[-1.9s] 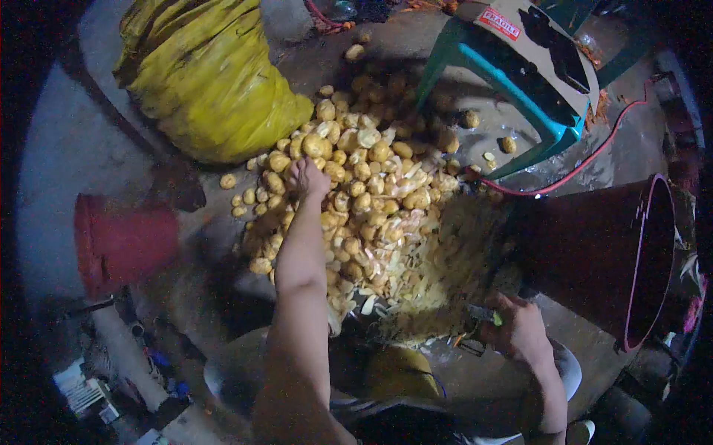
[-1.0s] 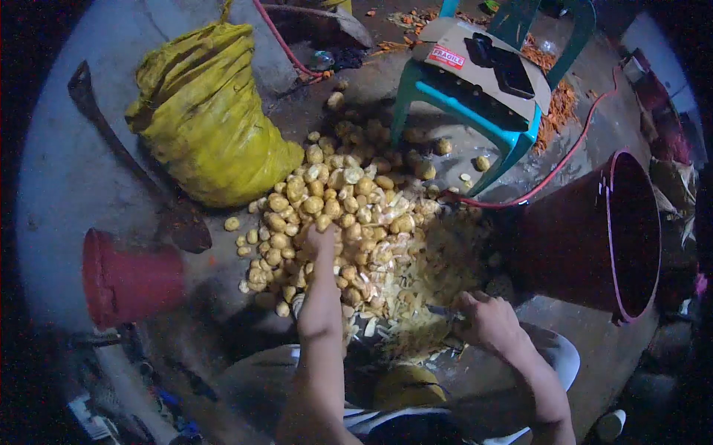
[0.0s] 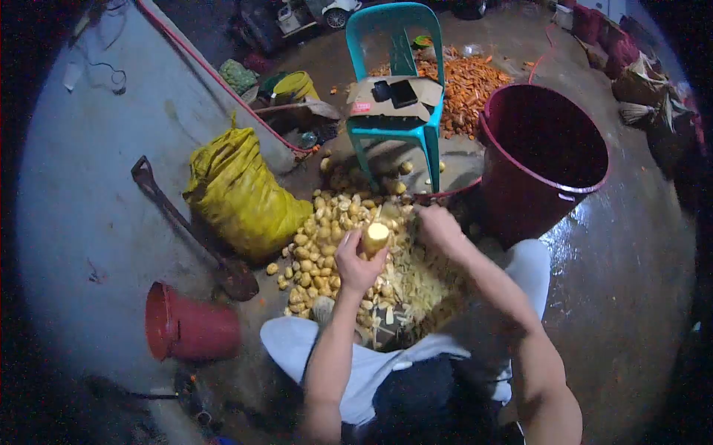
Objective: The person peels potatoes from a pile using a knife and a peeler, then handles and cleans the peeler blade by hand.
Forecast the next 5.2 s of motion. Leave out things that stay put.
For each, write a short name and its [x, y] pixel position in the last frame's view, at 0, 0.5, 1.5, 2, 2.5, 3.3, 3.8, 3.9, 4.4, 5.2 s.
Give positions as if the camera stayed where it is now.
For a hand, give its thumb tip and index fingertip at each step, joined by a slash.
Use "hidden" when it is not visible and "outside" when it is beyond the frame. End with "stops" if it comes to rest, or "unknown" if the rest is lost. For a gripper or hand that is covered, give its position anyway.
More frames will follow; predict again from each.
large yellow potato: [375, 237] [353, 228] [361, 230] [372, 237] [383, 246] [385, 242] [381, 234] [382, 236] [377, 229] [385, 243]
knife with yellow-green handle: [385, 227] [389, 231] [407, 225] [401, 226] [395, 230] [401, 236] [394, 223] [394, 224] stops
green Y-shaped peeler: hidden [391, 257] [406, 255] hidden hidden hidden hidden hidden hidden hidden
left hand: [384, 248]/[368, 233] [362, 234]/[350, 219] [351, 231]/[358, 221] [355, 225]/[366, 220] [383, 264]/[382, 229] [384, 261]/[377, 224] [380, 251]/[372, 220] [378, 252]/[373, 220] [380, 245]/[370, 217] [381, 264]/[380, 226]
right hand: [422, 223]/[420, 215] [393, 246]/[394, 224] [417, 237]/[411, 218] [398, 241]/[408, 235] [387, 268]/[401, 244] [387, 267]/[406, 246] [385, 249]/[404, 231] [386, 253]/[404, 230] [386, 246]/[405, 240] [385, 270]/[404, 244]

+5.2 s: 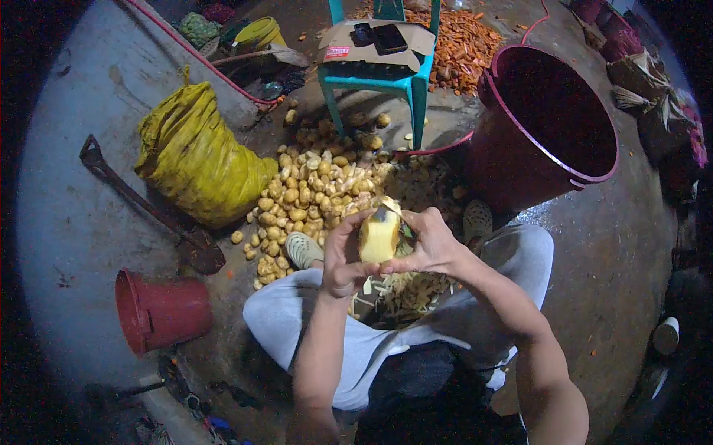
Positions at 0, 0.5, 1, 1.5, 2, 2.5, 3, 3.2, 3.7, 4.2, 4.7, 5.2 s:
large yellow potato: [379, 236] [373, 222] [380, 241] [378, 239] [370, 224] [378, 237] [371, 225] [371, 222] [382, 238] [378, 222] [377, 228] [384, 240]
knife with yellow-green handle: [388, 216] [391, 221] [396, 218] [395, 215] [388, 239] [396, 216] [387, 235] [389, 229] [398, 214] [390, 225] [399, 213] [396, 215]
left hand: [377, 270]/[371, 212] [378, 247]/[357, 201] [380, 272]/[371, 212] [381, 274]/[365, 210] [381, 257]/[354, 202] [379, 270]/[366, 209] [380, 259]/[354, 204] [380, 254]/[353, 203] [382, 270]/[373, 210] [380, 250]/[358, 204] [380, 253]/[370, 200] [376, 270]/[377, 213]
right hand: [382, 274]/[400, 233] [378, 252]/[395, 228] [387, 279]/[401, 233] [384, 276]/[408, 229] [379, 255]/[412, 233] [386, 274]/[402, 229] [378, 262]/[406, 237] [379, 255]/[407, 231] [384, 274]/[403, 233] [383, 245]/[403, 235] [384, 240]/[401, 226] [387, 277]/[405, 230]

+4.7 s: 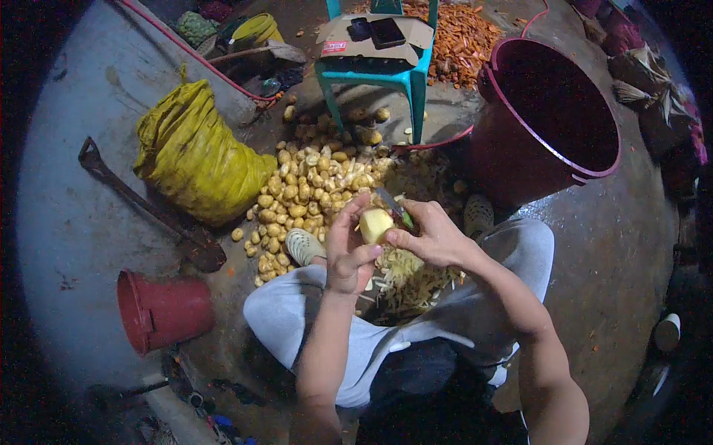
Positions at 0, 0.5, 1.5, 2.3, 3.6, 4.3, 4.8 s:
large yellow potato: [375, 225] [383, 238] [382, 228] [383, 243] [376, 240] [382, 241] [382, 241]
knife with yellow-green handle: [398, 209] [395, 212] [396, 213] [395, 214] [394, 236] [397, 214] [395, 223]
left hand: [378, 251]/[368, 197] [374, 268]/[375, 210] [380, 258]/[362, 204] [372, 272]/[376, 211] [385, 279]/[364, 218] [378, 278]/[367, 210] [385, 278]/[365, 214]
right hand: [382, 238]/[400, 223] [386, 275]/[404, 226] [385, 258]/[409, 223] [389, 282]/[408, 228] [382, 280]/[413, 242] [386, 280]/[404, 228] [383, 279]/[411, 241]

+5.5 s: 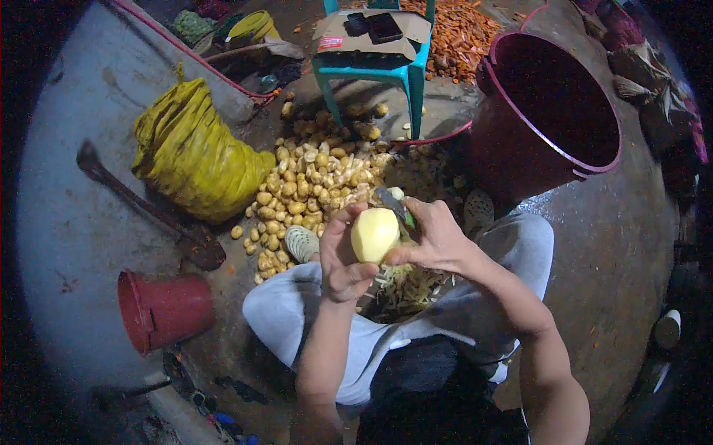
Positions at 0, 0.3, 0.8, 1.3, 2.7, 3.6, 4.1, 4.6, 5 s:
large yellow potato: [374, 235] [380, 242] [372, 234] [371, 223] [315, 219] [272, 245] [325, 231] [376, 240] [380, 250]
knife with yellow-green handle: [399, 207] [398, 213] [393, 222] [398, 210] [417, 192] [419, 172] [420, 159] [416, 187] [445, 155]
green Y-shaped peeler: hidden hidden hidden hidden hidden hidden [395, 190] [391, 220] [409, 191]
left hand: [375, 271]/[359, 204] [377, 279]/[367, 210] [379, 271]/[355, 206] [369, 248]/[347, 207] [323, 225]/[306, 203] [245, 239]/[266, 230] [332, 243]/[322, 213] [381, 253]/[372, 219] [379, 272]/[381, 228]
right hand: [381, 262]/[403, 220] [384, 277]/[410, 234] [379, 267]/[406, 229] [389, 227]/[411, 222] [401, 198]/[412, 178] [405, 220]/[411, 216] [425, 176]/[414, 157] [398, 222]/[403, 189] [419, 188]/[425, 163]

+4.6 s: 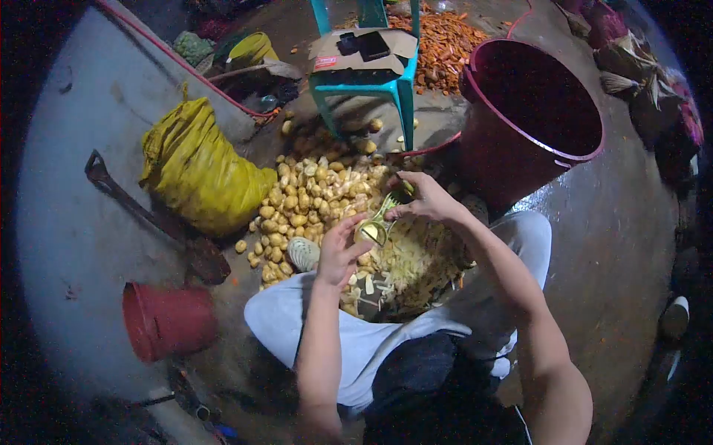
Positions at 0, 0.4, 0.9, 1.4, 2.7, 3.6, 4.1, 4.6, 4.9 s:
knife with yellow-green handle: [403, 185] [427, 154] [410, 173] [423, 158] [420, 162] [422, 159] [424, 158] [431, 151] [431, 149]
green Y-shaped peeler: [382, 216] [397, 188] [383, 211] [395, 193] [383, 204] [386, 204] [389, 202] [393, 190] [392, 187]
left hand: [373, 245]/[365, 216] [371, 260]/[372, 222] [369, 251]/[363, 213] [359, 249]/[359, 211] [356, 243]/[355, 209] [357, 249]/[359, 211] [356, 250]/[358, 211] [354, 256]/[351, 215] [352, 247]/[347, 212]
right hand: [388, 216]/[392, 187] [406, 185]/[411, 162] [392, 208]/[392, 181] [398, 196]/[398, 168] [395, 198]/[397, 165] [394, 204]/[398, 167] [395, 207]/[395, 171] [400, 189]/[406, 157] [397, 190]/[401, 157]

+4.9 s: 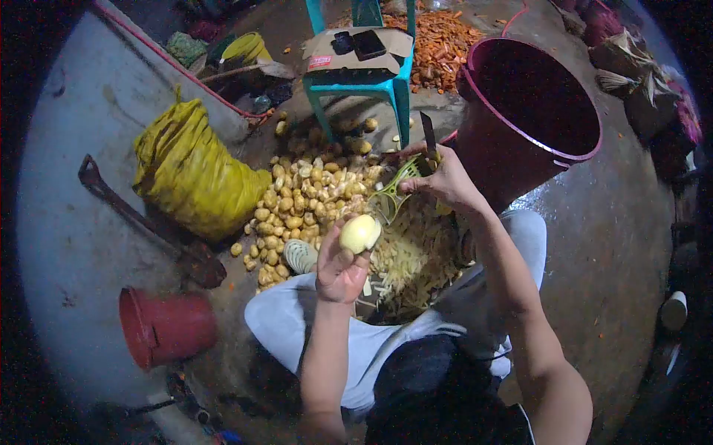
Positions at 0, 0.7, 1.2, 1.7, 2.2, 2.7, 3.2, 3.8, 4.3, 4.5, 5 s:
large yellow potato: [359, 234] [348, 218] [367, 241] [365, 236] [372, 242] [348, 231] [369, 233] [367, 243] [347, 232] [336, 227] [358, 222]
knife with yellow-green handle: [431, 151] [435, 149] [425, 150] [434, 150] [426, 151] [427, 156] [422, 154] [420, 162] [437, 145] [439, 147] [457, 142]
green Y-shaped peeler: [392, 190] [394, 189] [392, 193] [390, 187] [395, 193] [394, 197] [390, 202] [389, 212] [396, 183] [397, 184] [411, 175]
left hand: [352, 253]/[347, 217] [334, 235]/[345, 206] [366, 257]/[362, 226] [353, 251]/[356, 224] [379, 260]/[370, 230] [355, 243]/[342, 214] [359, 247]/[356, 221] [364, 259]/[361, 225] [325, 244]/[346, 222] [312, 228]/[339, 214] [351, 221]/[354, 212]
right hand: [397, 193]/[401, 159] [403, 185]/[405, 155] [400, 188]/[401, 163] [400, 180]/[405, 154] [402, 189]/[401, 163] [401, 191]/[402, 165] [395, 195]/[395, 166] [394, 201]/[393, 168] [405, 175]/[410, 148] [408, 176]/[414, 151] [422, 170]/[428, 145]

